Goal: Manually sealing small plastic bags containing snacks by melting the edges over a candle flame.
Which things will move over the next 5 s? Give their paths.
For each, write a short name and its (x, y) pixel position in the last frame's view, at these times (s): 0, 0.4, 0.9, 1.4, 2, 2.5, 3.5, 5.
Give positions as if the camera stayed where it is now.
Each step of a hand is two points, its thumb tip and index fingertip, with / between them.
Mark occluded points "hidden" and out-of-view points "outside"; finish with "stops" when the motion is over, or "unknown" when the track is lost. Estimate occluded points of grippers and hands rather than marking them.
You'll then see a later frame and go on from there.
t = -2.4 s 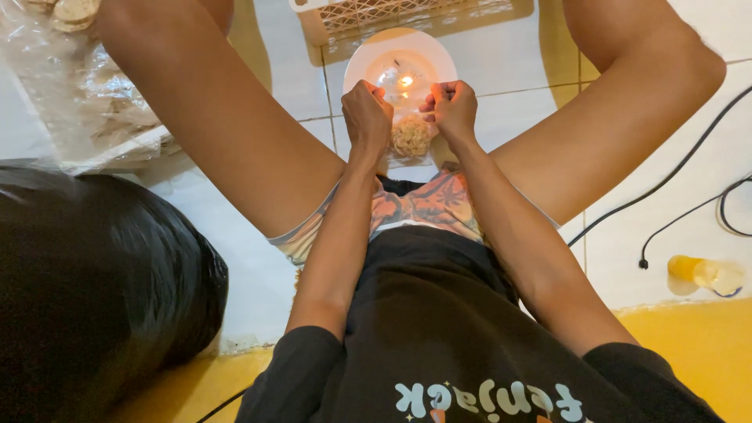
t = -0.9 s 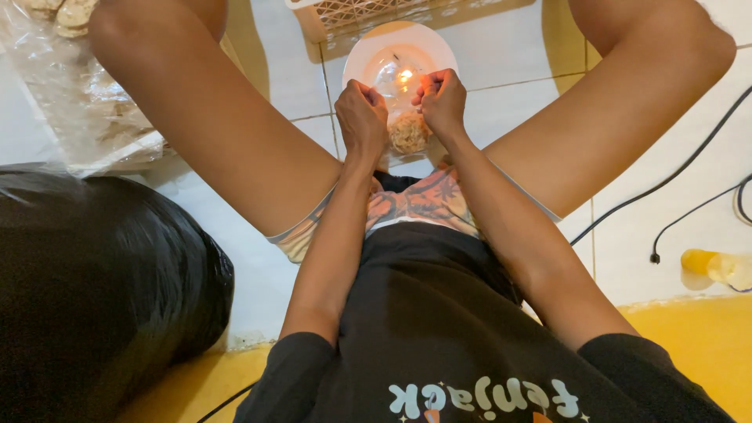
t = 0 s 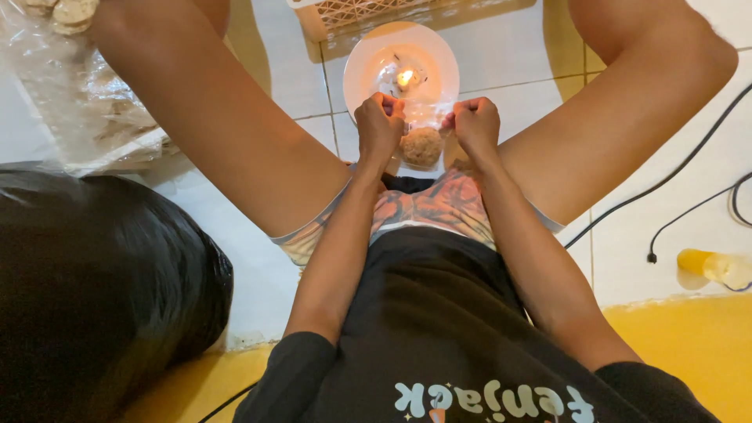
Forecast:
small clear plastic bag of round crackers: (421, 140) (418, 140) (416, 142) (417, 147) (407, 138) (388, 131) (396, 124) (422, 134)
left hand: (400, 104)/(398, 112) (398, 100)/(398, 110) (400, 105)/(401, 114) (407, 107)/(405, 115) (392, 102)/(392, 106) (372, 89)/(374, 93) (377, 82)/(378, 88) (401, 93)/(388, 91)
right hand: (456, 108)/(455, 107) (432, 100)/(432, 102) (428, 107)/(429, 106) (419, 108)/(422, 106) (419, 98)/(419, 99) (415, 94)/(416, 100) (427, 89)/(423, 90) (447, 93)/(446, 92)

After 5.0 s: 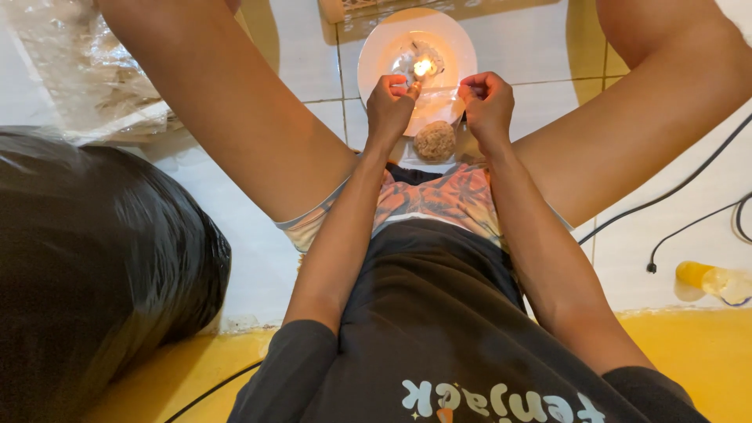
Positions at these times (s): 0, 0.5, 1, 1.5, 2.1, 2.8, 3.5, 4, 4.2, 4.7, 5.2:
left hand: (417, 87)/(403, 84) (392, 79)/(384, 78) (396, 83)/(399, 88) (423, 92)/(416, 96) (420, 96)/(415, 100) (411, 92)/(412, 95) (400, 105)/(402, 103) (403, 86)/(406, 97) (409, 98)/(411, 101) (418, 94)/(415, 94) (400, 100)/(403, 96)
right hand: (464, 90)/(463, 88) (457, 92)/(456, 91) (451, 90)/(452, 88) (444, 93)/(443, 92) (437, 99)/(438, 101) (435, 81)/(435, 84) (421, 101)/(424, 104) (419, 106)/(421, 107) (416, 106)/(420, 107) (438, 88)/(437, 92) (422, 92)/(427, 96)

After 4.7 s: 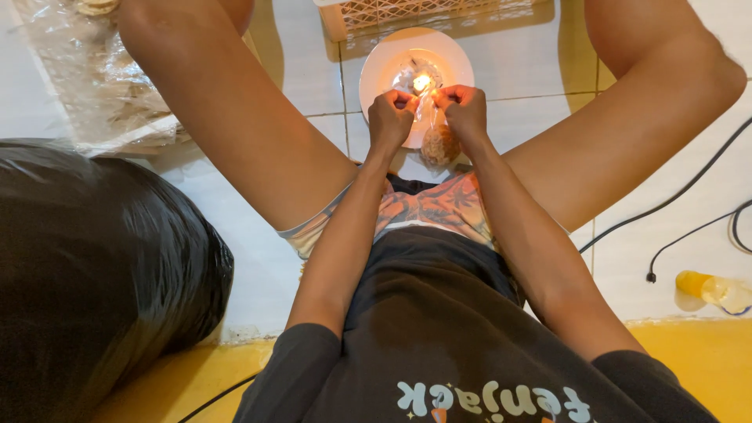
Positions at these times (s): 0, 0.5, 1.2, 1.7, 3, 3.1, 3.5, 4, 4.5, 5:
small clear plastic bag of round crackers: (437, 136) (434, 139) (422, 144) (409, 144) (397, 125) (399, 125) (405, 132) (424, 145) (419, 148) (419, 148)
left hand: (416, 101)/(414, 101) (399, 107)/(402, 103) (403, 99)/(405, 99) (403, 108)/(403, 106) (374, 85)/(376, 81) (378, 84)/(380, 80) (387, 89)/(390, 85) (408, 105)/(406, 105) (417, 103)/(412, 101) (416, 107)/(418, 107)
right hand: (436, 95)/(435, 99) (420, 99)/(425, 103) (413, 106)/(416, 113) (420, 107)/(424, 107) (434, 93)/(430, 98) (436, 93)/(433, 100) (447, 101)/(444, 107) (466, 114)/(466, 111) (429, 109)/(433, 110) (422, 113)/(428, 110)

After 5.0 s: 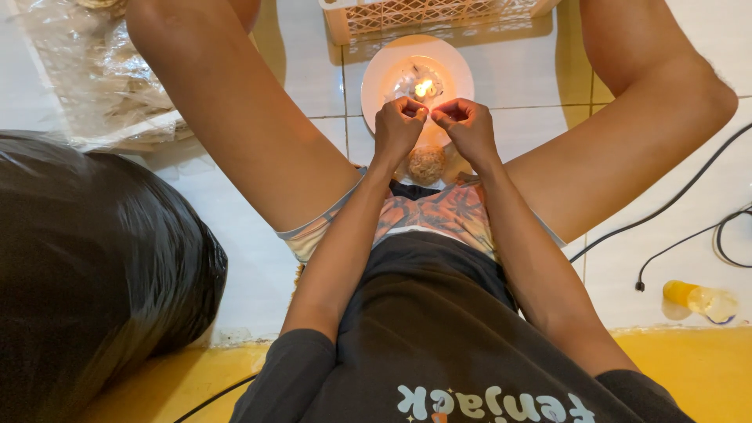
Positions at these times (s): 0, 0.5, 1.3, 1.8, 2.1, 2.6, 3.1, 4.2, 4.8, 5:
small clear plastic bag of round crackers: (425, 153) (424, 153) (415, 144) (413, 142) (415, 143) (422, 147) (426, 152) (429, 156) (421, 155) (419, 157)
left hand: (424, 112)/(425, 112) (423, 112)/(423, 111) (404, 107)/(406, 109) (403, 102)/(407, 106) (408, 101)/(410, 106) (419, 105)/(417, 113) (415, 107)/(415, 110) (419, 121)/(412, 121) (407, 116)/(402, 100) (411, 119)/(405, 122)
right hand: (430, 118)/(435, 115) (430, 117)/(434, 117) (430, 104)/(430, 107) (436, 101)/(433, 108) (435, 100)/(435, 111) (444, 104)/(444, 115) (432, 111)/(435, 112) (442, 120)/(446, 109) (437, 120)/(441, 118) (434, 119)/(437, 118)

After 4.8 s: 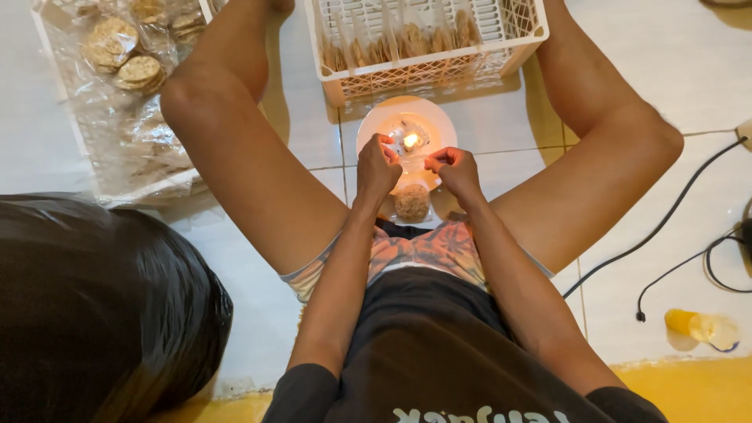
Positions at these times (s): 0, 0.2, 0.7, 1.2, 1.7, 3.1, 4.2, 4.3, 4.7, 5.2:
small clear plastic bag of round crackers: (412, 194) (411, 196) (413, 190) (424, 182) (422, 181) (420, 205) (419, 189) (422, 186) (426, 181) (427, 181)
left hand: (397, 161)/(392, 147) (402, 163)/(396, 165) (402, 159)/(398, 162) (398, 156)/(397, 162) (394, 162)/(393, 164) (397, 169)/(392, 159) (402, 158)/(403, 159) (405, 156)/(404, 157) (405, 153)/(404, 156) (400, 159)/(401, 161)
right hand: (425, 163)/(428, 161) (422, 162)/(425, 161) (424, 155)/(426, 159) (421, 143)/(422, 148) (414, 146)/(416, 148) (405, 174)/(407, 174) (422, 151)/(422, 159) (425, 150)/(424, 156) (425, 144)/(423, 149) (421, 144)/(422, 146)

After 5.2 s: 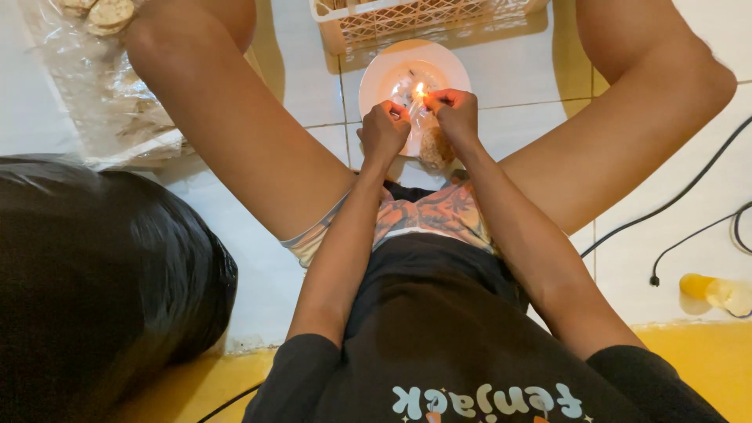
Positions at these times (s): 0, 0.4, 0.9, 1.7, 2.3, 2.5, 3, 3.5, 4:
small clear plastic bag of round crackers: (432, 140) (432, 154) (428, 154) (414, 148) (395, 138) (394, 135) (394, 135) (400, 137) (409, 142)
left hand: (403, 116)/(405, 118) (403, 116)/(405, 114) (407, 114)/(407, 116) (395, 117)/(390, 116) (371, 101)/(371, 100) (371, 98)/(370, 98) (372, 95)/(373, 94) (379, 97)/(380, 97) (391, 102)/(392, 100)
right hand: (427, 98)/(427, 100) (418, 117)/(418, 118) (413, 120)/(413, 120) (433, 109)/(432, 110) (425, 106)/(427, 108) (426, 102)/(426, 106) (425, 100)/(426, 107) (433, 104)/(433, 110) (444, 113)/(446, 117)

